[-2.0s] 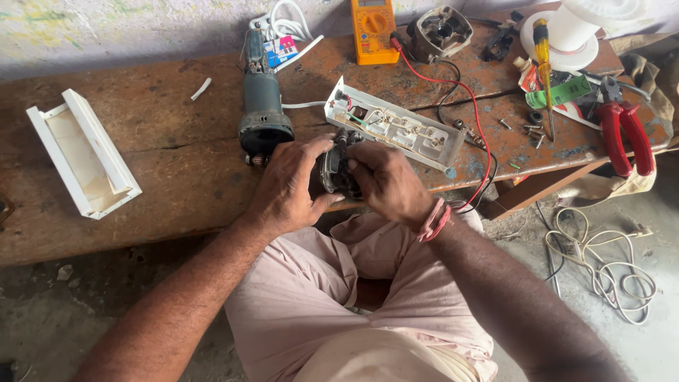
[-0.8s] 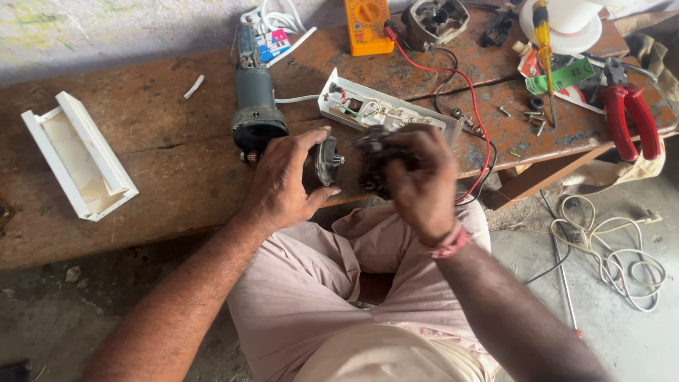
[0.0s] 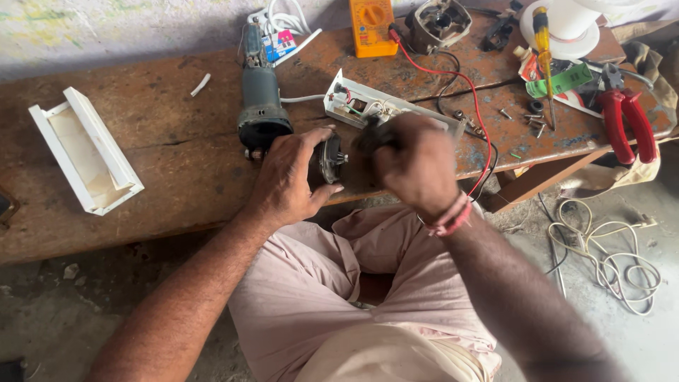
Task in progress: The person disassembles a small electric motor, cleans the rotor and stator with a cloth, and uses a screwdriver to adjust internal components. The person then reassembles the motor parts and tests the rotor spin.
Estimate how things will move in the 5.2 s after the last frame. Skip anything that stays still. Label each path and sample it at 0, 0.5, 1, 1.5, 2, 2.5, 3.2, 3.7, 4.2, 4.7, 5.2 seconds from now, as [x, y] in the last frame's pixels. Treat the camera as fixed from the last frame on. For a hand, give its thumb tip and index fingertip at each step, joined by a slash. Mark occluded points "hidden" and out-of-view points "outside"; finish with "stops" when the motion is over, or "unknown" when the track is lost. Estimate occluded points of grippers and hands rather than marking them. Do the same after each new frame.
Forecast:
motor rotor with round end plate: [328, 160] [329, 159] [328, 159] [330, 160] [327, 158] [334, 156] [399, 203] [381, 179] [349, 156] [335, 149] [335, 151]
dark patterned cleaning cloth: [373, 143] [360, 148] [383, 154] [356, 161] [589, 58] [524, 35] [524, 35] [524, 35] [524, 35] [524, 35] [533, 13]
left hand: [339, 190]/[327, 132] [337, 190]/[329, 130] [337, 189]/[327, 130] [327, 188]/[331, 131] [338, 188]/[327, 127] [306, 165]/[325, 122] [394, 233]/[364, 148] [349, 189]/[321, 116] [353, 169]/[335, 139] [339, 161]/[315, 136] [340, 165]/[316, 139]
right hand: [385, 154]/[388, 140] [363, 190]/[348, 172] [394, 156]/[385, 158] [357, 207]/[347, 187] [656, 43]/[657, 40] [471, 130]/[466, 112] [387, 266]/[374, 208] [398, 210]/[388, 184] [391, 169]/[398, 132] [543, 82]/[556, 80] [559, 27]/[565, 18]

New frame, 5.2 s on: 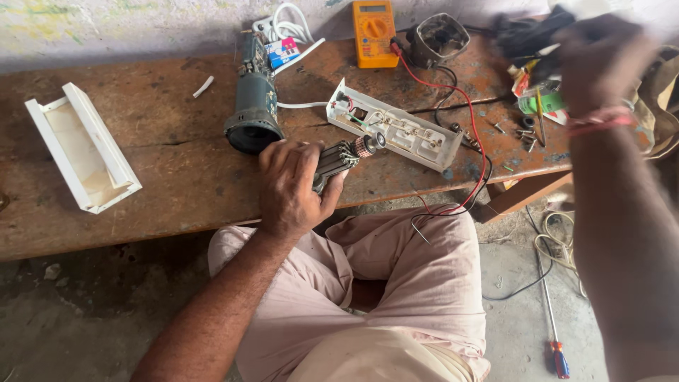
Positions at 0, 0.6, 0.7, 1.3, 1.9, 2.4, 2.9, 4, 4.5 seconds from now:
dark patterned cleaning cloth: [530, 40] [374, 169] [374, 178] [384, 177] [390, 182] [392, 192] [388, 185] [502, 64] [502, 64]
right hand: [550, 53]/[556, 45] [381, 155]/[383, 138] [379, 167]/[375, 147] [388, 128]/[398, 124] [381, 166]/[387, 142] [385, 170]/[401, 176] [382, 153]/[391, 149] [390, 151]/[397, 123] [381, 151]/[383, 135]

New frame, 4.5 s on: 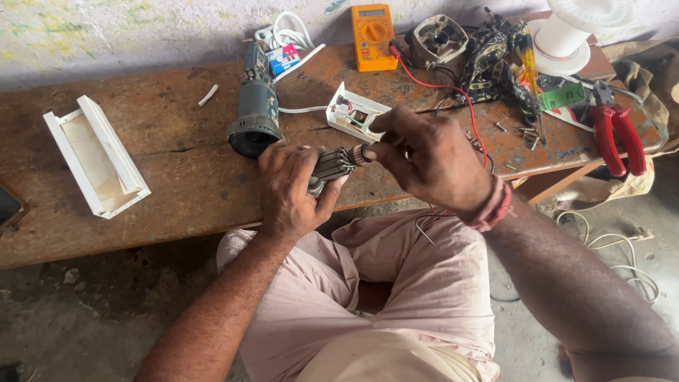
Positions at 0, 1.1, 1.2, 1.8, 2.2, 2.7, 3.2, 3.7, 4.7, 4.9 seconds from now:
motor rotor with round end plate: [335, 163] [336, 162] [334, 161] [336, 161] [331, 157] [325, 151] [306, 149] stops
dark patterned cleaning cloth: [496, 62] [496, 62] [496, 62] [496, 62] [496, 62] [496, 62] [496, 62] [496, 62] [500, 63] [615, 48]
small black bearing cap: [529, 119] hidden hidden [466, 127] [431, 164] [422, 175] [408, 176] [368, 181] stops
left hand: [340, 177]/[320, 149] [341, 176]/[319, 148] [340, 175]/[318, 147] [339, 176]/[319, 148] [332, 173]/[311, 142] [308, 167]/[298, 150] [350, 167]/[334, 141] [363, 183]/[362, 180] [361, 182]/[369, 162] [362, 184]/[366, 162]
right hand: [378, 154]/[380, 137] [521, 121]/[532, 121] [526, 113]/[534, 114] [489, 119]/[475, 122] [446, 159]/[438, 153] [436, 171]/[424, 163] [421, 178]/[415, 162] [467, 114]/[471, 109] [512, 53]/[524, 39] [647, 22]/[632, 38]

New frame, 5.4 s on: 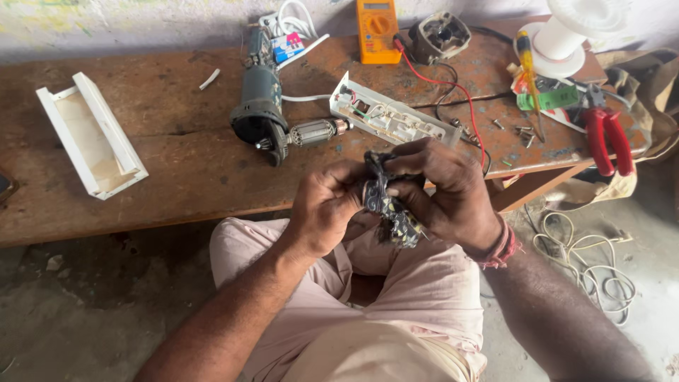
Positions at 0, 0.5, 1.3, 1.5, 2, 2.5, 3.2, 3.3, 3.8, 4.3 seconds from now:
dark patterned cleaning cloth: [390, 204] [388, 239] [391, 216] [407, 197] [377, 213] [379, 240] [386, 208] [389, 208] [378, 196] [385, 213]
left hand: [373, 188]/[378, 178] [384, 197]/[382, 181] [360, 177]/[361, 161] [360, 182]/[363, 157] [374, 192]/[377, 189] [380, 205]/[379, 192] [370, 196]/[374, 183] [377, 200]/[376, 190] [384, 196]/[380, 185] [395, 203]/[388, 191]
right hand: [391, 188]/[392, 169] [386, 189]/[393, 186] [423, 186]/[424, 183] [423, 179]/[431, 172] [379, 207]/[378, 199] [390, 198]/[387, 198] [385, 200]/[392, 193] [387, 194]/[395, 190] [385, 199]/[397, 196] [398, 182]/[396, 181]

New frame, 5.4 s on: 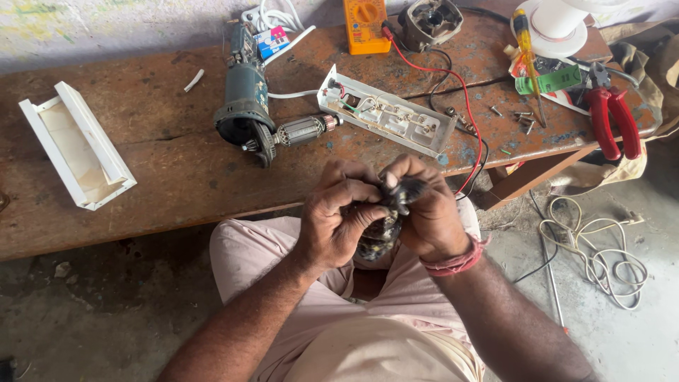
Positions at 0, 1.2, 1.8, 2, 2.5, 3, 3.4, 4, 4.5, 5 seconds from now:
motor rotor with round end plate: [294, 133] [294, 133] [294, 133] [294, 133] [294, 133] [316, 121] [320, 123] [325, 133] [318, 132] [317, 133]
dark patterned cleaning cloth: [384, 218] [376, 216] [527, 144] [564, 35] [503, 24] stops
small black bearing cap: hidden hidden [353, 197] [351, 201] [352, 170] [366, 148] [378, 134] [382, 130] [380, 133] [379, 136]
left hand: [388, 212]/[377, 201] [356, 185]/[365, 188] [338, 194]/[348, 195] [337, 197]/[346, 200] [358, 173]/[345, 167] [310, 138]/[303, 117] [305, 139]/[301, 115] [331, 147]/[334, 123] stops
right hand: [393, 184]/[392, 180] [371, 198]/[377, 194] [573, 75]/[601, 67] [595, 12]/[615, 2] [400, 179]/[394, 146] [365, 156]/[366, 138] [375, 145]/[378, 127] [384, 141]/[393, 133] [377, 146]/[387, 137] [374, 149]/[386, 142]

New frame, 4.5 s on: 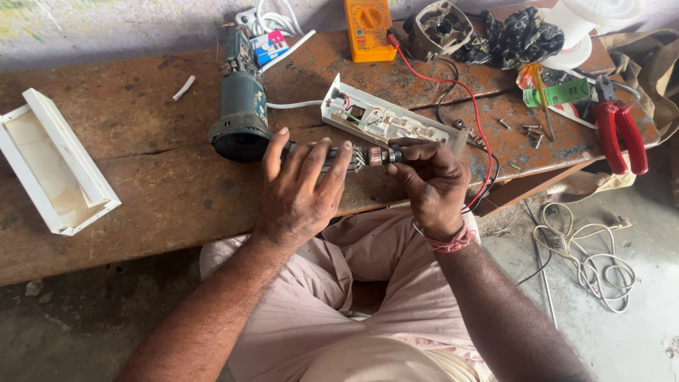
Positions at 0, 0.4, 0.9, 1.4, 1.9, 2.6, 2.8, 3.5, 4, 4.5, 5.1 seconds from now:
motor rotor with round end plate: [334, 158] [334, 160] [335, 158] [335, 157] [336, 156] [336, 161] [337, 162] [335, 161] [344, 137] [367, 142] [384, 140]
small black bearing cap: [396, 155] [394, 158] [395, 156] [394, 154] [389, 152] [385, 161] [386, 163] [385, 162] [310, 72] [320, 91] [339, 83]
left hand: [339, 172]/[348, 142] [341, 172]/[347, 142] [342, 172]/[348, 140] [340, 169]/[347, 138] [340, 169]/[346, 140] [336, 171]/[346, 146] [336, 172]/[346, 146] [331, 171]/[345, 146] [355, 144]/[335, 119] [365, 142]/[358, 131] [219, 140]/[259, 90]
right hand: [392, 168]/[403, 159] [389, 172]/[403, 165] [391, 168]/[401, 163] [387, 173]/[396, 162] [393, 171]/[396, 152] [386, 167]/[390, 156] [386, 175]/[389, 167] [385, 171]/[390, 160] [375, 218]/[397, 130] [378, 194]/[405, 146] [395, 188]/[414, 145]

